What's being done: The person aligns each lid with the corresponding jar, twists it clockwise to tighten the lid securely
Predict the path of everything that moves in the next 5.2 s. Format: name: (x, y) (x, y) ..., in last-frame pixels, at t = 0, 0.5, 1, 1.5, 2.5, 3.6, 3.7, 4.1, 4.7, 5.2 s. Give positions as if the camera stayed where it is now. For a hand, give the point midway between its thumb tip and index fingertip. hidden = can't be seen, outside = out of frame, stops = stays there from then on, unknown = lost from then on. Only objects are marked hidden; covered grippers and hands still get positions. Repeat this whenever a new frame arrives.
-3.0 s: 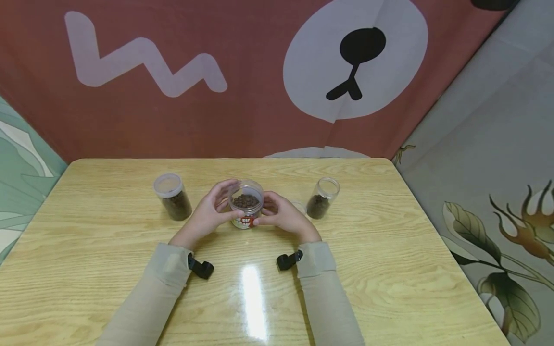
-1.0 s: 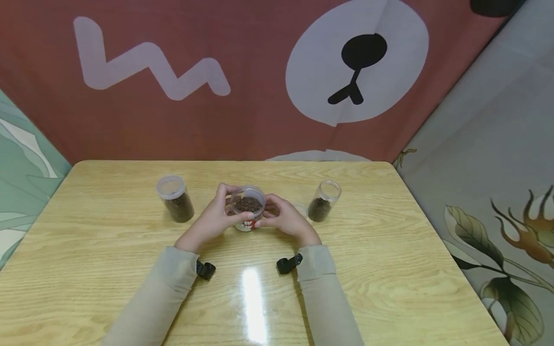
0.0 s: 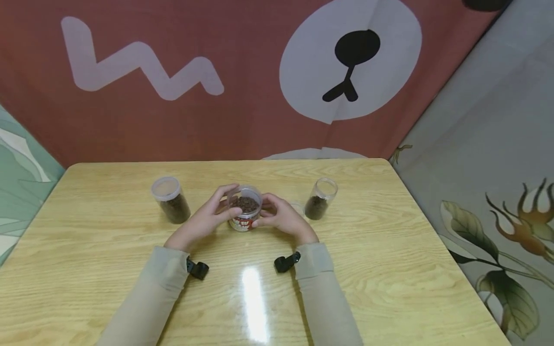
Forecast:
left hand: (241, 196) (242, 203) (242, 201) (244, 199) (244, 200) (251, 203) stops

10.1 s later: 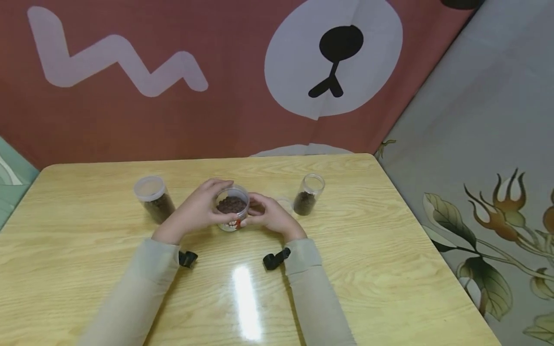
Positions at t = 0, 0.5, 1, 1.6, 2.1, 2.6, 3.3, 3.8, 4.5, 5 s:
short bean jar with red label: (232, 210) (232, 210) (232, 209) (233, 210) (227, 205) (222, 202) (217, 199) (214, 198) stops
wide clear lid: (231, 202) (231, 201) (231, 201) (232, 201) (226, 197) (222, 193) (216, 190) (214, 188) stops
left hand: (238, 199) (233, 199) (234, 200) (234, 200) (228, 195) (222, 190) (215, 187) stops
right hand: (241, 209) (240, 210) (240, 210) (241, 209) (237, 205) (234, 201) (229, 197) (230, 196) (227, 198) (235, 193)

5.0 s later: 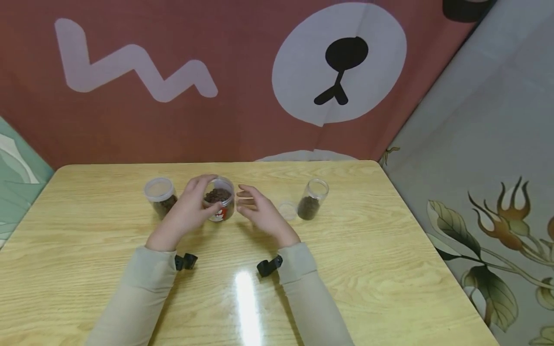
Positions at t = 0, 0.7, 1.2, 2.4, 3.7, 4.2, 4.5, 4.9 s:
left hand: (220, 189) (239, 192) (267, 199) (286, 213) (290, 213) stops
right hand: (240, 195) (277, 172) (308, 166) (323, 192) (316, 199) stops

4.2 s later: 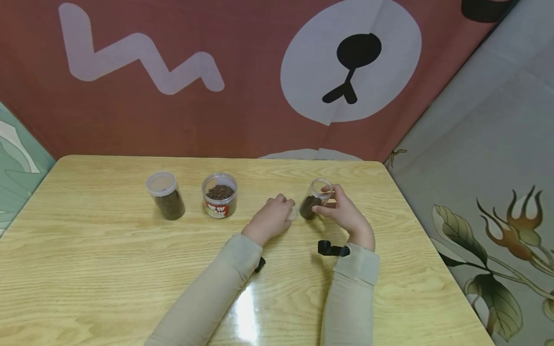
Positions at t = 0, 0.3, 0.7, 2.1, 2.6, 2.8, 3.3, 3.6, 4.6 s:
slim clear jar of dark beans: (315, 199) (315, 200) (316, 200) (302, 200) (301, 200) (299, 200) (298, 200) stops
small frosted lid: (290, 210) (290, 211) (288, 212) (272, 199) (275, 189) (276, 188) (281, 183) (287, 179) (299, 187)
left hand: (295, 213) (296, 212) (293, 215) (280, 196) (281, 186) (283, 186) (282, 183) (286, 180) (298, 188)
right hand: (321, 199) (320, 199) (321, 199) (307, 199) (304, 200) (304, 200) (303, 202) (303, 204) (298, 203)

